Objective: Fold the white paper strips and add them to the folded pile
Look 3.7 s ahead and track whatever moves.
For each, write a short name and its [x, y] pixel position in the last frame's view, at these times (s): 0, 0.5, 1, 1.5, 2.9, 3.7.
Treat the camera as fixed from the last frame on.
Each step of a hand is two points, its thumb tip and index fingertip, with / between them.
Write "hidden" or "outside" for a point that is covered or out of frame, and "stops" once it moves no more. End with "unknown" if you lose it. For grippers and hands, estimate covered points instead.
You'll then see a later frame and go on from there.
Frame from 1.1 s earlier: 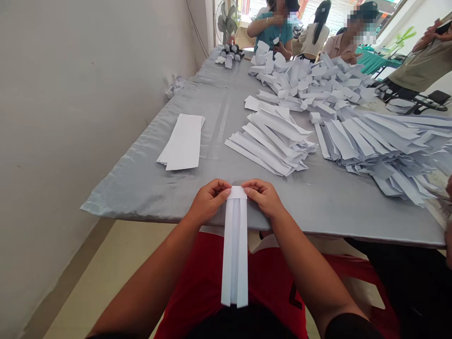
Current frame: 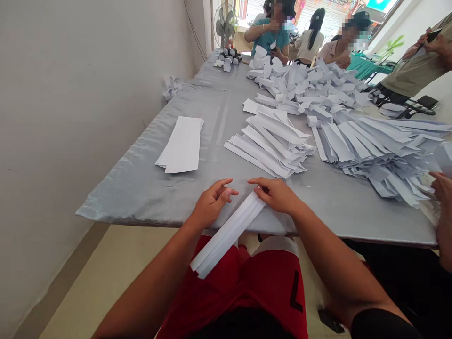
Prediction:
folded white paper strip: [227, 234] [274, 157] [262, 150] stops
flat white paper sheet: [184, 144] [184, 144] [184, 144] [185, 145] [234, 180] [233, 182]
left hand: [231, 188]/[232, 181] [201, 177]/[201, 179] [208, 178]/[210, 182] [193, 173]/[190, 166] [238, 209]/[232, 214] [228, 216]/[239, 213]
right hand: [257, 189]/[246, 184] [310, 156]/[307, 154] [273, 176]/[280, 165] [276, 176]/[279, 173] [250, 204]/[247, 193] [242, 203]/[238, 202]

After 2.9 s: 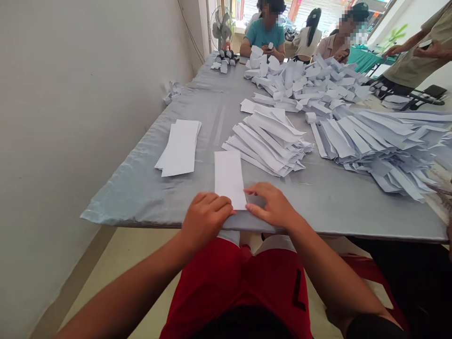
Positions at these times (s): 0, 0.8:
left hand: [235, 208]/[229, 213] [226, 215]/[237, 213]
right hand: [247, 203]/[244, 193] [240, 203]/[236, 201]

